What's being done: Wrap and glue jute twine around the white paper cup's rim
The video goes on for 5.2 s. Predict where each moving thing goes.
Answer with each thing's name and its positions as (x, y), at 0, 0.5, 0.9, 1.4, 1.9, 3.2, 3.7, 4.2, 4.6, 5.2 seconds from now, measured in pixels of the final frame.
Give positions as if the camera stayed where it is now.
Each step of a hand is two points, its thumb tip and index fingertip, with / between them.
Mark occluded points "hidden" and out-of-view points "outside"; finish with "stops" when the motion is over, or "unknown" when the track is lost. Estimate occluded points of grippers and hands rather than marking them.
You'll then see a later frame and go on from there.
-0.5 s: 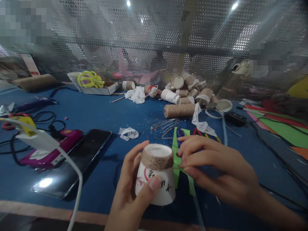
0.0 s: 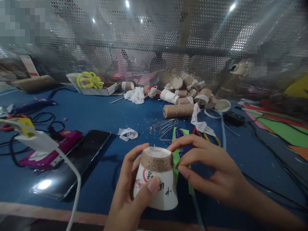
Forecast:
white paper cup wrapped with jute twine: (157, 178) (158, 179) (157, 178) (157, 177) (158, 178) (164, 181) (156, 174) (152, 169) (149, 167) (149, 168)
blue hot glue gun: (182, 139) (182, 139) (182, 139) (182, 139) (182, 139) (198, 132) (211, 129) (220, 159) (214, 160) (214, 160)
left hand: (156, 169)/(144, 147) (158, 169)/(146, 149) (156, 167)/(149, 147) (160, 168)/(146, 146) (161, 169)/(148, 146) (172, 177)/(156, 151) (159, 169)/(149, 149) (143, 162)/(146, 142) (142, 161)/(152, 146) (142, 162)/(149, 142)
right hand: (179, 168)/(183, 176) (175, 169)/(182, 177) (174, 169)/(181, 176) (173, 172)/(184, 178) (173, 173)/(185, 179) (198, 140)/(198, 131) (192, 132)/(208, 146) (193, 157)/(203, 161) (192, 162)/(204, 164) (191, 161)/(207, 164)

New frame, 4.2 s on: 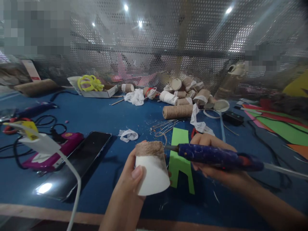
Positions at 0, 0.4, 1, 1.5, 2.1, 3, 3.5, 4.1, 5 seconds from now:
white paper cup wrapped with jute twine: (152, 169) (149, 167) (149, 168) (151, 168) (152, 168) (145, 164) (144, 164) (156, 173) (158, 178)
blue hot glue gun: (218, 157) (213, 159) (213, 159) (214, 159) (217, 161) (218, 153) (191, 145) (186, 146) (182, 136)
left hand: (144, 161)/(146, 142) (142, 161)/(152, 147) (142, 162)/(149, 143) (146, 164)/(142, 136) (149, 162)/(142, 142) (148, 161)/(132, 139) (140, 163)/(135, 136) (159, 168)/(145, 145) (156, 171)/(145, 146)
right hand: (192, 157)/(202, 160) (191, 162)/(203, 163) (190, 160)/(206, 163) (191, 160)/(205, 163) (191, 161)/(207, 164) (196, 155)/(208, 158) (195, 148)/(192, 144) (189, 149)/(178, 137) (186, 161)/(186, 168)

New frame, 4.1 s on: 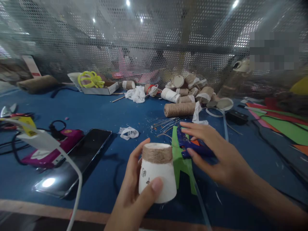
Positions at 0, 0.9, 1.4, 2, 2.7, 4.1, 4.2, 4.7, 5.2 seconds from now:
white paper cup wrapped with jute twine: (157, 173) (159, 177) (159, 178) (159, 180) (161, 181) (158, 180) (157, 181) (154, 177) (159, 182)
blue hot glue gun: (189, 145) (185, 135) (185, 135) (185, 135) (185, 135) (185, 135) (185, 135) (187, 145) (190, 145)
left hand: (160, 167)/(146, 143) (157, 171)/(146, 144) (157, 171)/(147, 145) (157, 173)/(144, 145) (160, 176)/(147, 145) (157, 166)/(148, 147) (152, 165)/(151, 147) (145, 157)/(158, 145) (152, 159)/(160, 147)
right hand: (192, 148)/(180, 135) (188, 161)/(189, 168) (185, 162)/(187, 169) (181, 163)/(185, 169) (178, 165)/(185, 171) (184, 167)/(180, 165) (192, 153)/(186, 155) (191, 144)/(190, 149) (201, 150)/(190, 143)

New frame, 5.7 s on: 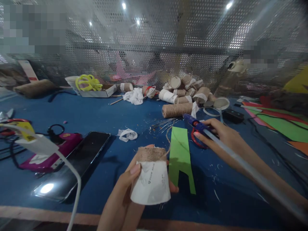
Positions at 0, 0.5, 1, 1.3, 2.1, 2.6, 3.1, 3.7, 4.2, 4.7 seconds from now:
white paper cup wrapped with jute twine: (151, 176) (148, 171) (146, 170) (147, 171) (151, 174) (154, 175) (154, 174) (154, 173) (151, 174) (151, 173)
blue hot glue gun: (197, 126) (220, 152) (216, 159) (217, 160) (221, 161) (222, 162) stops
left hand: (142, 157)/(155, 145) (138, 153)/(165, 160) (138, 156)/(163, 162) (139, 158)/(161, 167) (141, 157)/(151, 151) (147, 159)/(149, 144) (149, 162)/(145, 144) (150, 162)/(145, 144) (145, 161)/(147, 144) (150, 165)/(148, 143)
right hand: (196, 133)/(198, 130) (193, 154)/(205, 160) (194, 163)/(208, 162) (193, 163)/(208, 162) (194, 162)/(212, 163) (195, 163)/(212, 163) stops

